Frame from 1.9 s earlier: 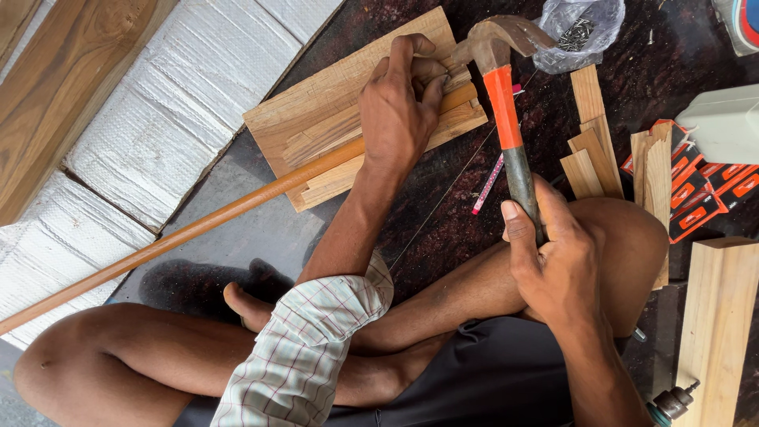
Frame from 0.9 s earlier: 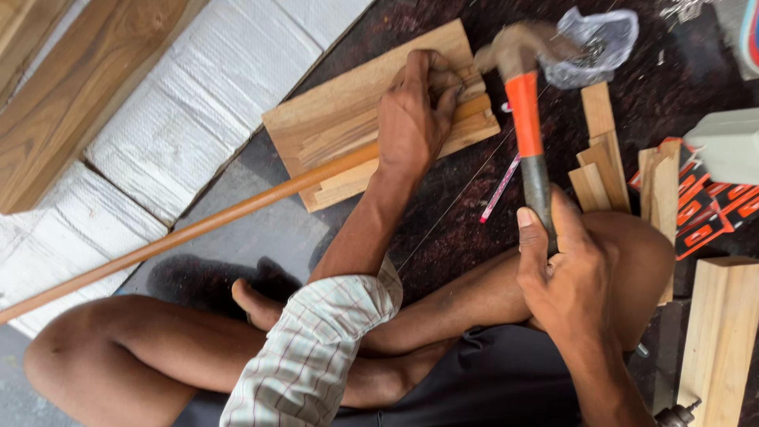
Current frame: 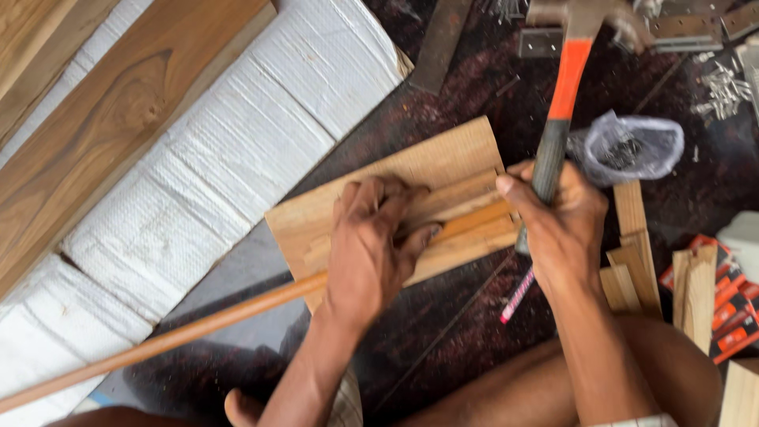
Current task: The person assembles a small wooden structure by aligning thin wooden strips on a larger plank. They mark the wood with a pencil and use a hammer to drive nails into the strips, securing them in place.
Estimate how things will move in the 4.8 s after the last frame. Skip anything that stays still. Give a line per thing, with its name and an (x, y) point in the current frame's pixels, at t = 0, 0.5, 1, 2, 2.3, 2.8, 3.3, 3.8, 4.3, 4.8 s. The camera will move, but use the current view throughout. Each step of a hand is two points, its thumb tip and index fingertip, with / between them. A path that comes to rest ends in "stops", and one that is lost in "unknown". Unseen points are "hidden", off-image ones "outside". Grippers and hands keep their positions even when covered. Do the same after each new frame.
claw hammer with orange and grey handle: (562, 109) (579, 129) (599, 138) (599, 141) (581, 134) (584, 130) (592, 160) (594, 166) (668, 260) (612, 270)
thin dark-grained wooden strip: (421, 208) (428, 197) (442, 207) (443, 214) (436, 198) (436, 198) (437, 197) (440, 201) (432, 194) (437, 224)
left hand: (433, 231)/(424, 189) (440, 232)/(430, 197) (444, 241)/(438, 217) (444, 246)/(438, 224) (439, 239)/(433, 210) (441, 240)/(435, 212) (440, 241)/(436, 215) (443, 240)/(440, 223) (441, 237)/(436, 216) (432, 210)/(438, 198)
right hand: (506, 181)/(517, 173) (522, 204)/(531, 190) (527, 210)/(539, 197) (530, 213)/(541, 199) (521, 205)/(532, 193) (527, 207)/(537, 192) (544, 235)/(554, 218) (546, 240)/(554, 226) (581, 304)/(585, 297) (597, 344)/(593, 340)

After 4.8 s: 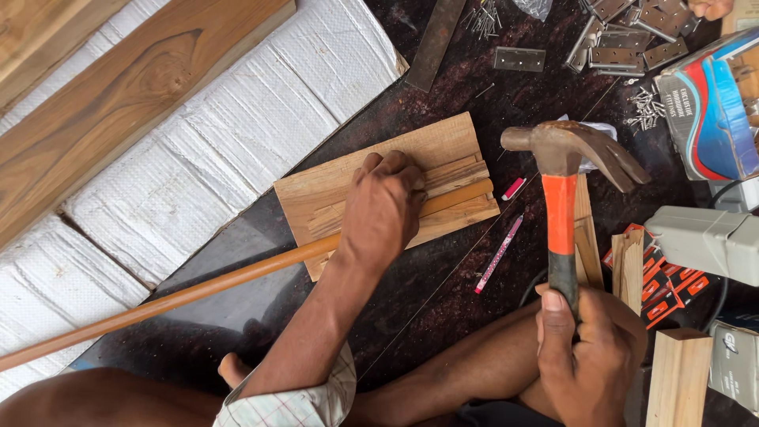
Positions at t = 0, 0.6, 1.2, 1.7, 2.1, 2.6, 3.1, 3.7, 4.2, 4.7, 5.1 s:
claw hammer with orange and grey handle: (561, 240) (515, 223) (574, 215) (493, 228) (490, 219) (491, 228) (609, 238) (593, 234) (469, 263) (410, 268) (404, 267)
thin dark-grained wooden strip: (429, 180) (438, 177) (436, 174) (435, 177) (429, 171) (428, 177) (397, 196) stops
left hand: (414, 193)/(420, 183) (403, 175)/(409, 175) (402, 164)/(405, 164) (400, 157)/(406, 154) (396, 155)/(404, 157) (406, 168)/(409, 159) (474, 132)/(482, 115) (387, 190)/(389, 166) (324, 210)/(321, 198) (333, 214)/(315, 192) (337, 211)/(318, 195)
right hand: (550, 299)/(547, 300) (520, 277)/(532, 290) (540, 265)/(550, 279) (499, 273)/(512, 286) (479, 268)/(492, 281) (489, 269)/(489, 278) (589, 275)/(553, 281) (576, 269)/(545, 281) (464, 311)/(454, 321) (415, 319)/(426, 315) (409, 311)/(427, 317)

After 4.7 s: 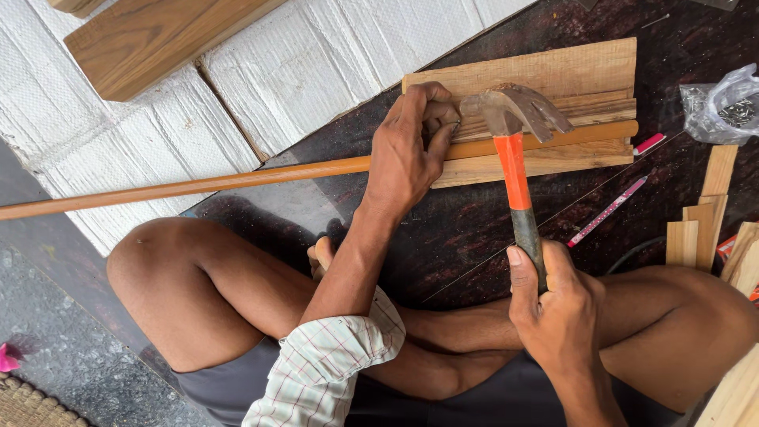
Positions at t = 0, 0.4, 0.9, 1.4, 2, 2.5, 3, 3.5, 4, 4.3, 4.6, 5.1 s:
claw hammer with orange and grey handle: (518, 199) (511, 197) (573, 244) (600, 272) (589, 249) (577, 246) (567, 239) (571, 246) (570, 215) (571, 217) (559, 219) (570, 214)
left hand: (448, 128)/(441, 97) (451, 126)/(441, 102) (438, 195)/(421, 114) (441, 183)/(433, 142) (436, 168)/(431, 149) (433, 167)/(435, 147) (431, 163)/(427, 153) (433, 168)/(429, 160) (420, 154)/(421, 153) (430, 146)/(434, 138) (429, 146)/(433, 130) (427, 140)/(430, 125)
right hand: (511, 250)/(521, 251) (507, 241)/(522, 252) (567, 290)/(545, 290) (556, 298)/(547, 306) (526, 286)/(526, 296) (521, 287)/(518, 297) (517, 281)/(512, 291) (520, 288)/(518, 297) (526, 255)/(523, 257) (534, 256)/(527, 258) (540, 266)/(537, 264) (535, 257)/(542, 261)

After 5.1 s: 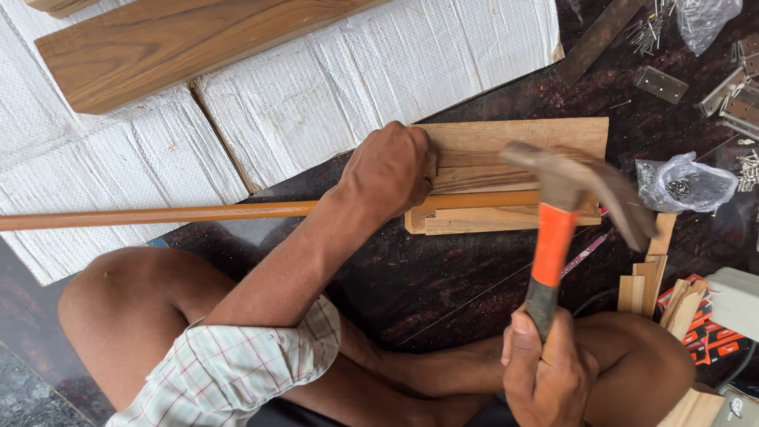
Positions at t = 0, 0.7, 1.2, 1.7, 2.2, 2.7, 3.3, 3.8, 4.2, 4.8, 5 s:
claw hammer with orange and grey handle: (547, 270) (558, 272) (497, 257) (496, 260) outside outside outside stops
wide wooden plank: (504, 172) (504, 172) (504, 172) (504, 172) (507, 172) (497, 154) (463, 164) (472, 151) (469, 162) stops
long orange-brown wooden rod: (267, 210) (267, 210) (267, 210) (267, 210) (310, 213) (278, 225) (237, 270) (235, 296) (340, 268) stops
thin dark-grained wooden strip: (504, 179) (508, 172) (522, 173) (519, 174) (519, 181) (521, 165) (487, 170) (496, 156) (485, 172) stops
left hand: (416, 185)/(420, 171) (411, 156)/(412, 131) (420, 165)/(415, 128) (420, 171)/(410, 130) (453, 230)/(458, 173) (463, 219)/(509, 124) (447, 220)/(473, 171) (472, 210)/(481, 154) (475, 215)/(488, 157) (493, 205)/(495, 133) (479, 152)/(480, 117)
right hand: (515, 309)/(519, 312) (514, 286)/(528, 293) (486, 282)/(503, 291) (487, 282)/(500, 293) outside outside (555, 424)/outside (586, 420)/outside (591, 359)/(595, 354) (491, 305)/(494, 300) (488, 292)/(491, 285)

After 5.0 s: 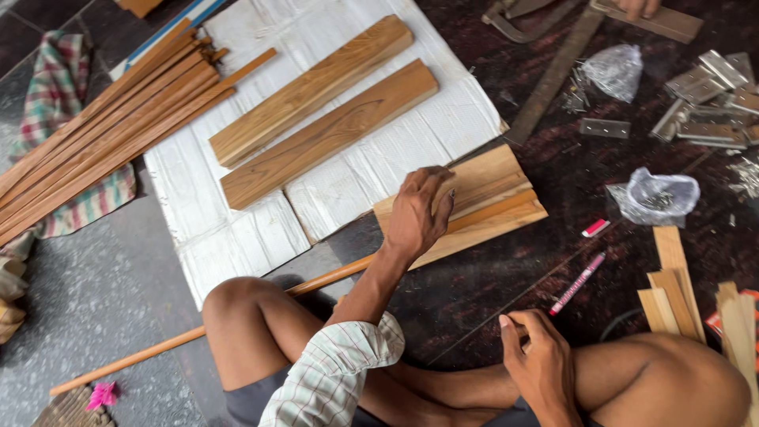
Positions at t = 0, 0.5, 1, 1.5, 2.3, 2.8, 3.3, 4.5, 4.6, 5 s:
short pale wooden strip: (676, 300) (676, 300) (676, 300) (676, 300) outside outside outside (468, 210) stops
short pale wooden strip: (657, 311) (657, 311) (657, 311) (657, 311) outside outside outside hidden hidden hidden
left hand: (452, 198)/(448, 176) (354, 305)/(354, 295) (331, 329)/(335, 304) (296, 343)/(331, 317) outside/(697, 399) outside (627, 384)/(639, 400) (413, 242)/(410, 215) stops
right hand: (506, 320)/(511, 316) (565, 357)/(572, 356) outside (691, 349)/(733, 338) outside outside outside (532, 195)/(529, 173) (534, 193)/(530, 175) (526, 186)/(521, 168)

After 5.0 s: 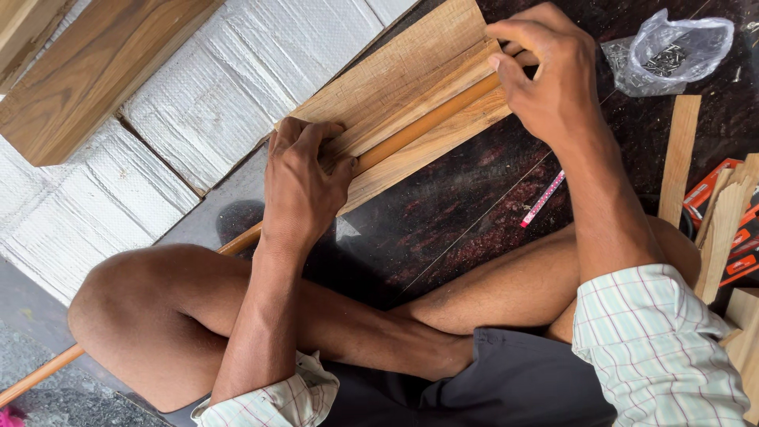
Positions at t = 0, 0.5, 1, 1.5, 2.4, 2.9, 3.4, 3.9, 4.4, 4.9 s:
short pale wooden strip: (415, 104) (417, 104) (417, 104) (419, 105) (416, 103) (420, 99) (417, 99) (415, 101) (412, 102) outside
left hand: (348, 163)/(334, 129) (348, 165)/(332, 132) (343, 165)/(326, 135) (344, 166)/(327, 138) (346, 165)/(326, 139) (345, 156)/(327, 140) (338, 156)/(326, 138) (338, 153)/(327, 141) (338, 146)/(330, 131) (360, 162)/(350, 137)
right hand: (496, 55)/(490, 25) (492, 72)/(478, 35) (492, 74)/(469, 38) (482, 79)/(469, 42) (480, 74)/(468, 38) (482, 72)/(474, 38) (479, 76)/(467, 39) (481, 77)/(462, 45) (475, 76)/(452, 41) outside

